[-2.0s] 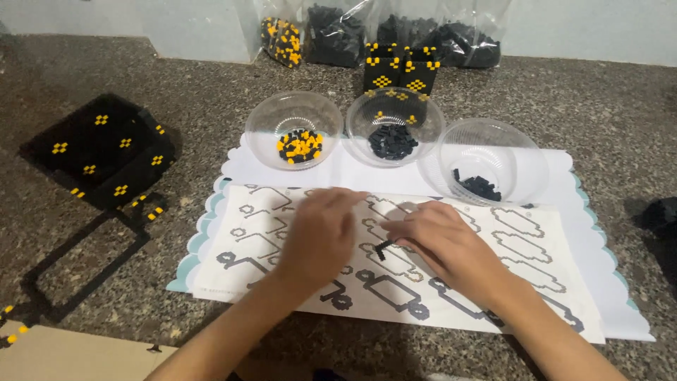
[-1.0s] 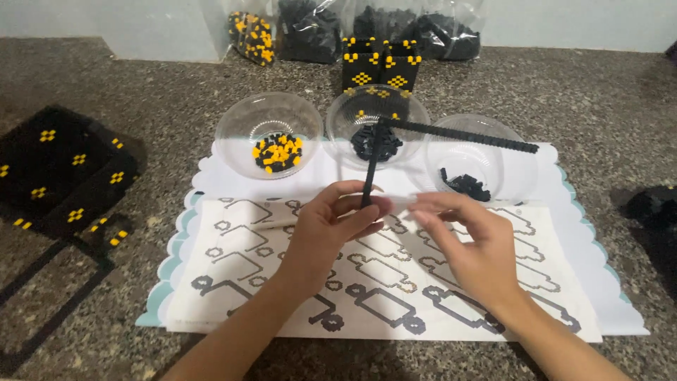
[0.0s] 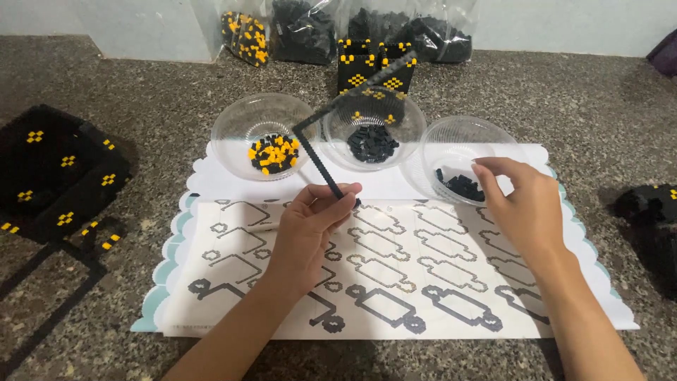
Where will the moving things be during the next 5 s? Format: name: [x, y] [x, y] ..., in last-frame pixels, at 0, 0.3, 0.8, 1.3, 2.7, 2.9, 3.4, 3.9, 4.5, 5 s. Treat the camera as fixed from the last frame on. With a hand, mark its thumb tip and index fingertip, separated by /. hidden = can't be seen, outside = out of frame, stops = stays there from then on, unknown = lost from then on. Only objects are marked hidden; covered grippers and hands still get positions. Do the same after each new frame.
black L-shaped brick frame: [307, 146] [307, 163] [328, 212] [341, 209] [324, 278] [317, 272] [292, 264] [292, 271] [302, 278] [315, 278]
small white plastic hammer: [268, 226] [268, 226] [268, 226] [268, 226] [223, 249] [181, 254] [358, 259] [359, 267] [354, 268] [306, 264]
left hand: [351, 201]/[336, 196] [360, 208]/[348, 201] [397, 244]/[381, 233] [385, 231]/[384, 212] [203, 280]/[216, 246] [115, 324]/[150, 301] [307, 303]/[335, 259] [304, 311]/[334, 268] [304, 313]/[330, 272] [278, 303]/[302, 260]
right hand: [480, 168]/[475, 166] [467, 175]/[466, 169] [398, 244]/[392, 222] [416, 232]/[407, 206] [387, 260]/[395, 269] [382, 259]/[370, 245] [375, 267]/[377, 252] [378, 260]/[363, 234] [380, 261]/[364, 237] [376, 268]/[363, 242]

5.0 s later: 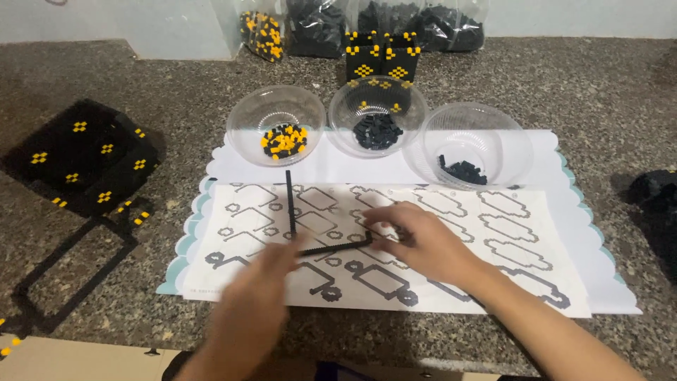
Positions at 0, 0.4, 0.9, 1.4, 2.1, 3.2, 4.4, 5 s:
black L-shaped brick frame: [315, 252] [320, 255] [376, 156] [360, 155] [356, 157] [341, 220] [353, 195] [359, 192]
small white plastic hammer: [304, 235] [235, 230] [223, 241] stops
small black brick piece: hidden hidden hidden hidden [455, 165] [415, 187] [379, 245] [380, 250]
left hand: [280, 271]/[301, 233] [224, 262]/[225, 234] [362, 159]/[363, 150] [347, 157]/[355, 155] [341, 158]/[350, 156] [341, 196]/[344, 201] [351, 265]/[356, 247] [356, 251]/[362, 240]
right hand: [371, 244]/[361, 220] [374, 243]/[367, 217] [441, 174]/[453, 135] [486, 135]/[490, 126] [461, 170]/[453, 165] [429, 195]/[416, 166] [387, 252]/[374, 237] [385, 256]/[374, 242]

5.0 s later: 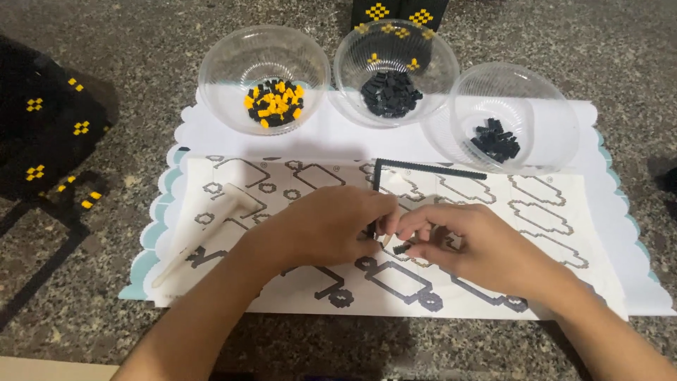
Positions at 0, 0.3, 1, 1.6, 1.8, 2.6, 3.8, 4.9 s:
black L-shaped brick frame: [378, 176] [382, 174] [392, 168] stops
small black brick piece: [402, 249] [397, 246] stops
left hand: [373, 250]/[381, 237] [375, 239]/[385, 240] [385, 233]/[394, 223] [385, 234]/[393, 226] [383, 235]/[391, 228] stops

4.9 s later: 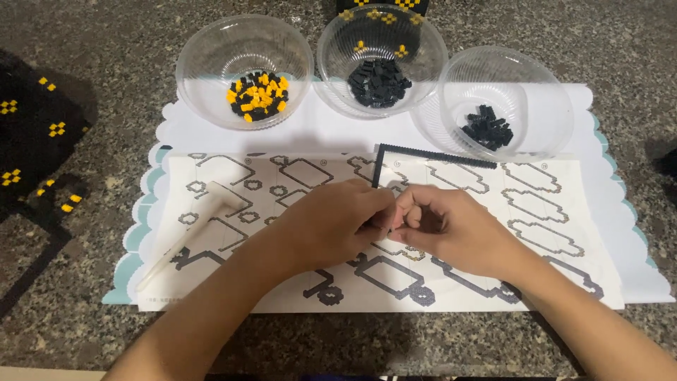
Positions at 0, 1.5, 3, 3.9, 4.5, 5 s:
black L-shaped brick frame: [378, 164] [376, 169] [356, 175] stops
small white plastic hammer: [186, 236] [186, 236] [362, 242] [362, 240] [369, 238] [368, 239]
left hand: [375, 228]/[382, 224] [310, 221]/[310, 185] [340, 270]/[357, 234] [342, 268]/[357, 238] [342, 271]/[362, 234] [344, 272]/[360, 233]

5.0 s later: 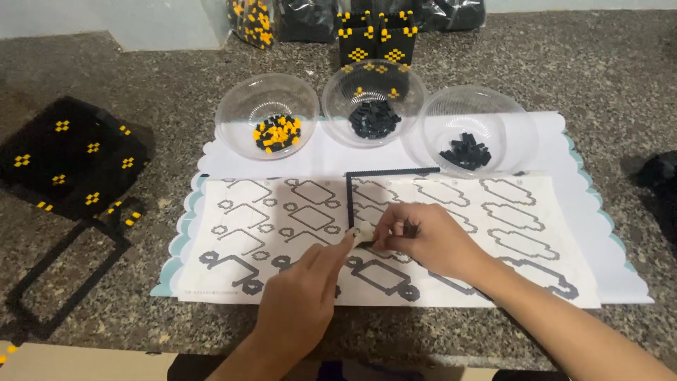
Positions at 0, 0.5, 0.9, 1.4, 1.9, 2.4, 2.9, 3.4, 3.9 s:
black L-shaped brick frame: [349, 190] [349, 191] [339, 193] [341, 215] [347, 188] [341, 171] [341, 169] [341, 171] [342, 175]
small white plastic hammer: [354, 237] [341, 237] [265, 225] hidden hidden hidden hidden hidden hidden
small black brick piece: hidden [369, 245] [374, 236] [400, 222] [411, 170] [390, 140] [389, 136] [392, 138] [397, 143]
small black brick piece: hidden hidden hidden hidden hidden hidden [468, 138] [471, 131] [483, 124]
left hand: [337, 266]/[351, 235] [319, 256]/[337, 231] [279, 240]/[270, 207] [355, 204]/[359, 188] [340, 189]/[345, 163] [335, 172]/[336, 151] [332, 171]/[332, 152] [333, 173]/[334, 153] [335, 178]/[334, 149]
right hand: [380, 244]/[381, 243] [381, 243]/[380, 244] [392, 233]/[383, 236] [411, 223]/[403, 209] [445, 164]/[440, 150] [461, 163]/[457, 148] [470, 144]/[461, 132] [481, 135]/[466, 129] [479, 131]/[474, 130]

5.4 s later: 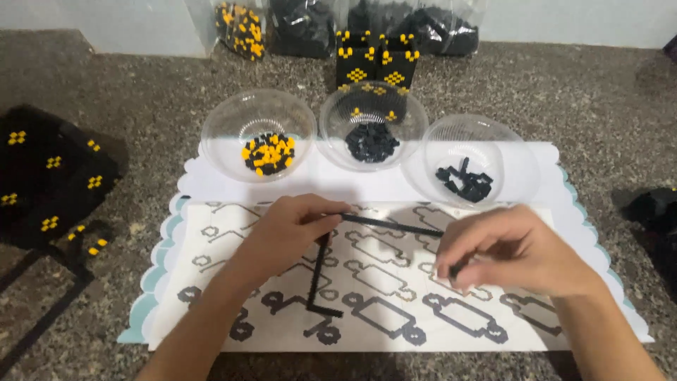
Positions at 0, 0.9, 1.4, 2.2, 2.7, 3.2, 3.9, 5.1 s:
black L-shaped brick frame: [324, 241] [340, 228] [356, 205] [358, 204] [358, 205] [354, 205] stops
small black brick piece: [456, 271] [382, 265] stops
left hand: [338, 218]/[353, 209] [352, 305]/[358, 300] [364, 266]/[372, 255] stops
right hand: [456, 282]/[440, 268] [384, 274]/[379, 265] [388, 274]/[379, 264] [390, 273]/[384, 261] [391, 274]/[385, 261] [389, 274]/[383, 261] [390, 274]/[382, 264] [387, 276]/[379, 265]

